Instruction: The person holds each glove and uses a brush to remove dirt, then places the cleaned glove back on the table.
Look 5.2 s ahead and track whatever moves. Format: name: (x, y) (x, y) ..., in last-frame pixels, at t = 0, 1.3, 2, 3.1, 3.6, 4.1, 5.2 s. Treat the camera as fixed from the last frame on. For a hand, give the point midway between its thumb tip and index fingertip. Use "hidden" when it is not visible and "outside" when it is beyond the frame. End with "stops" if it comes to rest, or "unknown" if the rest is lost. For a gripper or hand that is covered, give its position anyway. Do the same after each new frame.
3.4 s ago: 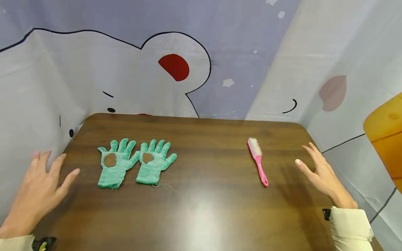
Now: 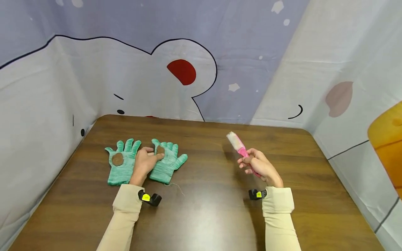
green knit glove with loose thread: (167, 162) (198, 160) (197, 160) (196, 157) (196, 156) (197, 157) (198, 159)
pink brush with white bristles: (243, 152) (210, 152) (207, 152) (209, 151) (210, 150) (212, 150) (208, 151)
brown dirt patch: (160, 151) (191, 145) hidden (192, 146) (193, 147) stops
left hand: (159, 151) (192, 150) (193, 152) (189, 150) (189, 148) (190, 141) (191, 141)
right hand: (242, 158) (206, 149) (201, 151) (205, 151) (206, 151) (209, 152) (204, 153)

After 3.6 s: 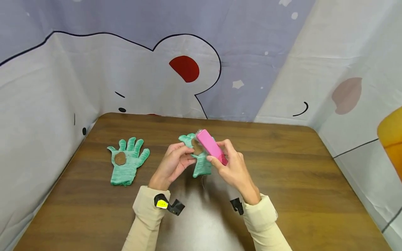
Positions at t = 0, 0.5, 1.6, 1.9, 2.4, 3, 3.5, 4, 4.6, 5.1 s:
green knit glove with loose thread: (200, 156) (201, 157) (202, 159) (198, 157) (197, 156) (196, 154) (194, 152) (194, 153) (195, 154) (191, 149)
left hand: (193, 149) (194, 141) (195, 141) (190, 140) (190, 137) (189, 135) (186, 134) (188, 135) (188, 135) (182, 132)

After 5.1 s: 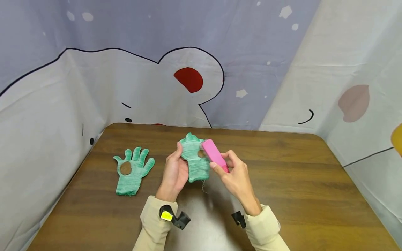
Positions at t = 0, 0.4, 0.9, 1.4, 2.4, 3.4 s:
pink brush with white bristles: (217, 158) (220, 161) (216, 159) (217, 158) (218, 158) (225, 156)
right hand: (213, 161) (215, 158) (212, 160) (214, 160) (214, 161) (223, 158)

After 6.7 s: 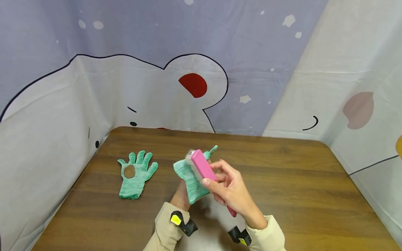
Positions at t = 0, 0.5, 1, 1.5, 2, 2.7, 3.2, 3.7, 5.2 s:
green knit glove with loose thread: hidden hidden (197, 171) (197, 173) (202, 170) (206, 162) (202, 162) (202, 171) (201, 165)
pink brush with white bristles: (209, 176) (214, 174) (222, 170) (222, 172) (212, 187) (211, 170) (212, 168) (215, 165) (220, 163)
right hand: (206, 176) (211, 172) (218, 167) (217, 169) (212, 187) (209, 173) (212, 171) (215, 169) (217, 168)

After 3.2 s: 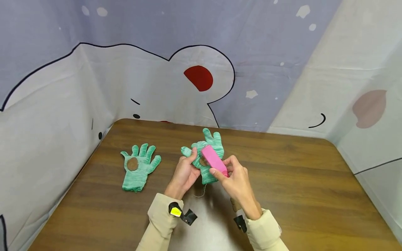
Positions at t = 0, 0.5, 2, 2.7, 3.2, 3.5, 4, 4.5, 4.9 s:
green knit glove with loose thread: (207, 158) (206, 167) (205, 161) stops
pink brush with white bristles: (217, 164) (220, 161) (225, 160) (225, 160) (230, 157) (225, 162) (220, 162) (227, 158) (232, 160)
brown dirt patch: (204, 161) (206, 159) (208, 158) (212, 159) (216, 156) (216, 156) (217, 157) (217, 158) hidden
right hand: (216, 167) (220, 165) (222, 165) (224, 164) (228, 161) (222, 164) (219, 166) (226, 162) (227, 160)

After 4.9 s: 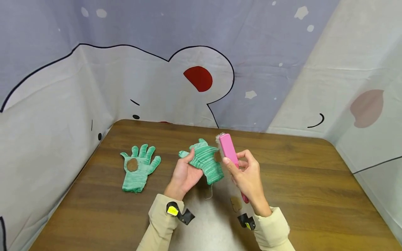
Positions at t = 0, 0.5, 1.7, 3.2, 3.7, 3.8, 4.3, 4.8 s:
green knit glove with loose thread: (205, 160) (206, 162) (204, 166) (181, 175) stops
green knit glove: (139, 169) (139, 169) (139, 169) (139, 169) (141, 168) (140, 168) (142, 168) (135, 157)
pink brush with white bristles: (232, 160) (224, 161) (259, 158) (247, 162) (247, 163) (247, 163) (245, 164) (244, 164)
left hand: (199, 145) (199, 145) (199, 150) (132, 161) (131, 167) (133, 167) (132, 164) (129, 150)
right hand: (227, 160) (222, 164) (254, 152) (242, 156) (242, 157) (242, 156) stops

